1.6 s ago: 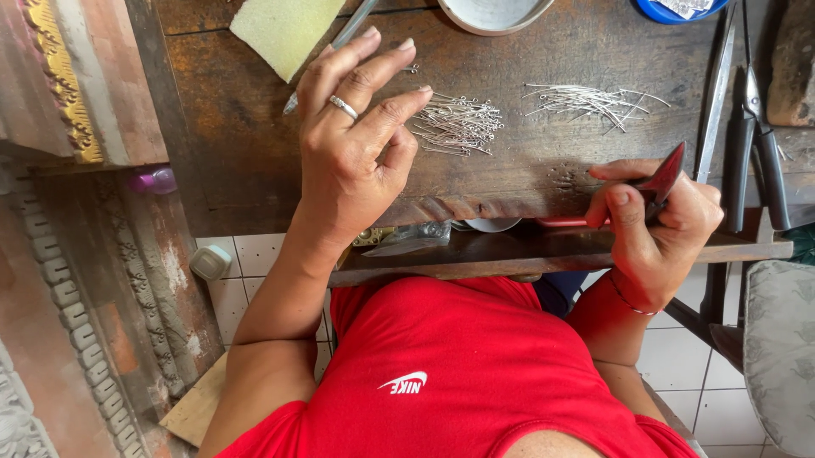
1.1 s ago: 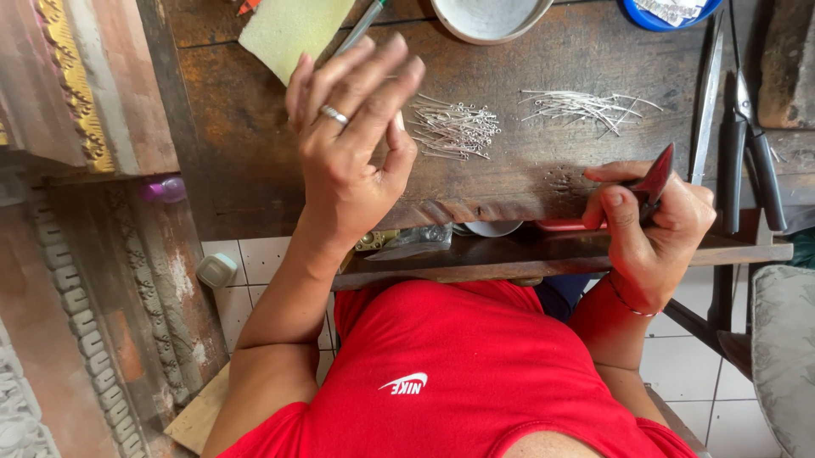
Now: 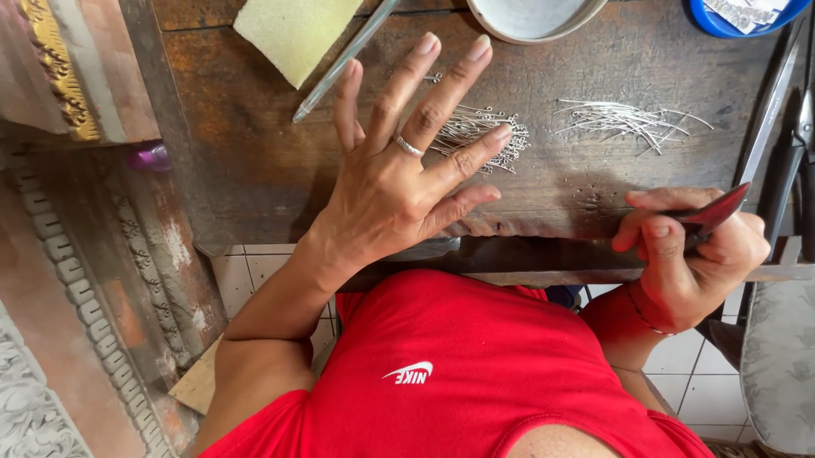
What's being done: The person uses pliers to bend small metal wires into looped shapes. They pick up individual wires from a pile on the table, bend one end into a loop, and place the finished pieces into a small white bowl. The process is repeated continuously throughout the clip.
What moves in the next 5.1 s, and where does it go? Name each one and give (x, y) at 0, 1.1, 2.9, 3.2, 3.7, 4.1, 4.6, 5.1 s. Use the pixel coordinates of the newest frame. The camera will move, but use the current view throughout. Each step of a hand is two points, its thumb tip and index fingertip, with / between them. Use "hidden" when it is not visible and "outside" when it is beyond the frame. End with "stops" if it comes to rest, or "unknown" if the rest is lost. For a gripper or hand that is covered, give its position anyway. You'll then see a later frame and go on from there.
red-handled pliers: (698, 220) (701, 224) (696, 244) (680, 244) (690, 238) (721, 213) (658, 238) (616, 232)
thin silver wire: hidden hidden hidden hidden hidden (694, 171) (619, 239) (564, 230)
left hand: (501, 195)/(513, 128) (496, 211)/(505, 124) unknown
right hand: (659, 208)/(635, 208) (671, 210)/(639, 196) (670, 232)/(639, 206) (652, 233)/(629, 208) (660, 227)/(633, 204) (674, 204)/(665, 179) (640, 217)/(647, 181) (615, 229)/(611, 195)

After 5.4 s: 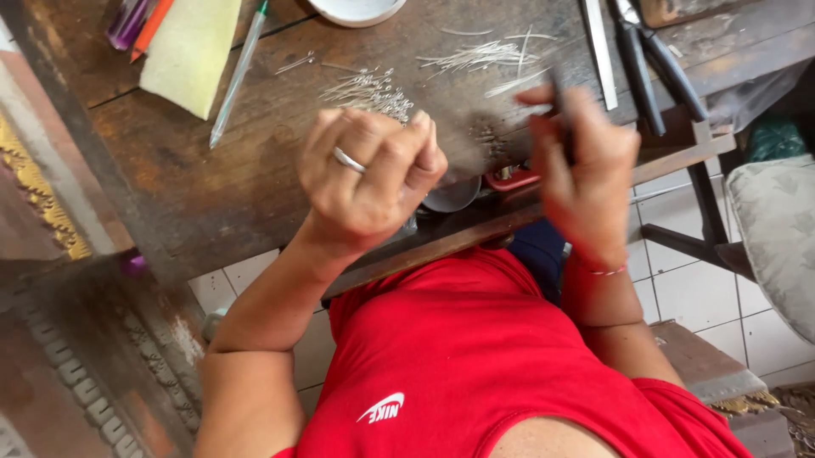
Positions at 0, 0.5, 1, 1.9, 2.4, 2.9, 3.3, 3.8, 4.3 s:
red-handled pliers: (562, 121) (509, 132) (502, 148) (487, 168) (496, 155) (483, 148) (501, 174) (501, 167) (495, 176)
thin silver wire: hidden hidden hidden (417, 125) (432, 124) (432, 119) (431, 142) (437, 137) (434, 148)
left hand: (429, 125)/(428, 127) (462, 116)/(444, 98) (442, 125)/(448, 119) (444, 131)/(437, 132) (433, 125)/(433, 129) (439, 124)/(434, 131) (449, 143)/(442, 144) (454, 139)/(441, 143) (453, 146)/(443, 158)
right hand: (535, 119)/(517, 104) (492, 135)/(481, 123) (470, 150)/(460, 144) (468, 190)/(458, 207) (472, 172)/(454, 124) (477, 139)/(474, 121) (476, 193)/(457, 189) (473, 179)/(454, 176) (473, 177)/(462, 144)

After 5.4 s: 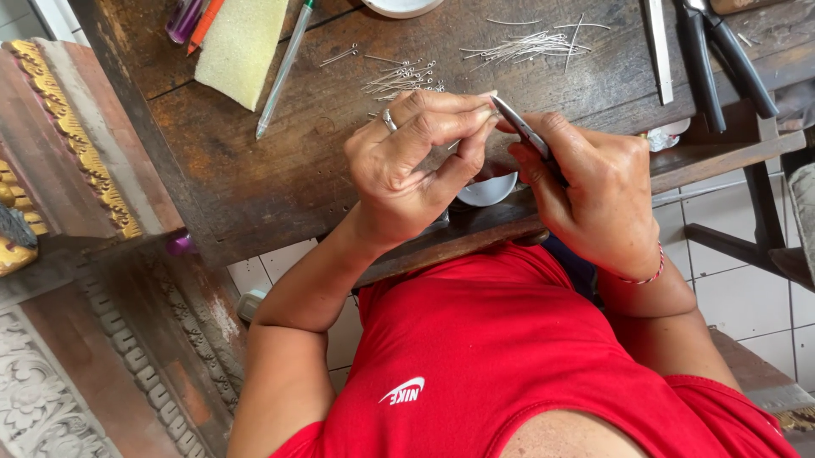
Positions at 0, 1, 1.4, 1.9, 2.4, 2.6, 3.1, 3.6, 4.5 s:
red-handled pliers: (532, 137) (534, 141) (549, 141) (590, 142) (575, 152) (572, 153) (549, 148) (534, 217) (598, 97)
thin silver wire: (463, 135) (465, 129) (439, 101) hidden hidden hidden hidden hidden hidden
left hand: (485, 125)/(488, 121) (482, 130)/(475, 127) (438, 105)/(438, 103) (411, 103)/(403, 86) (400, 92)/(389, 72) (401, 92)/(392, 78) (401, 89)/(393, 78) (512, 72)/(504, 46) (503, 68)/(503, 68)
right hand: (523, 142)/(512, 125) (528, 126)/(509, 93) (531, 120)/(516, 86) (571, 94)/(562, 101) (563, 108)/(549, 111) (555, 116)/(541, 110) (536, 130)/(526, 105) (517, 154)/(509, 150) (550, 94)/(573, 55)

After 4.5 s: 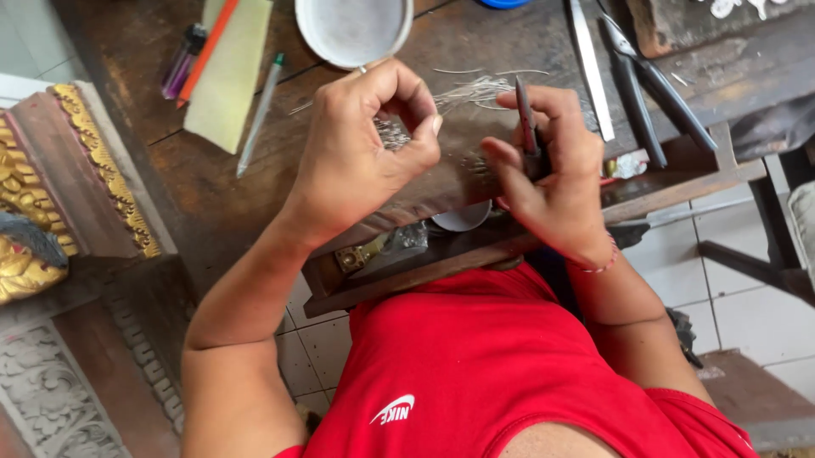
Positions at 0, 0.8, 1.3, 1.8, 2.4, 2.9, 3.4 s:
red-handled pliers: (531, 142) (480, 134) (485, 152) (493, 175) (466, 157) (453, 177) (454, 192)
thin silver wire: (443, 108) (392, 131) (398, 141) (423, 164) (398, 144) (393, 144) (389, 164)
left hand: (433, 122)/(429, 124) (387, 134)/(372, 141) (413, 150)/(409, 128) (422, 170)/(423, 166) (400, 145)/(396, 150) (382, 149)/(380, 150) (386, 166)/(388, 168)
right hand: (488, 139)/(504, 106) (505, 141)/(451, 91) (475, 149)/(454, 130) (473, 172)/(462, 155) (452, 159)/(437, 132) (429, 196)/(412, 194) (441, 220)/(421, 222)

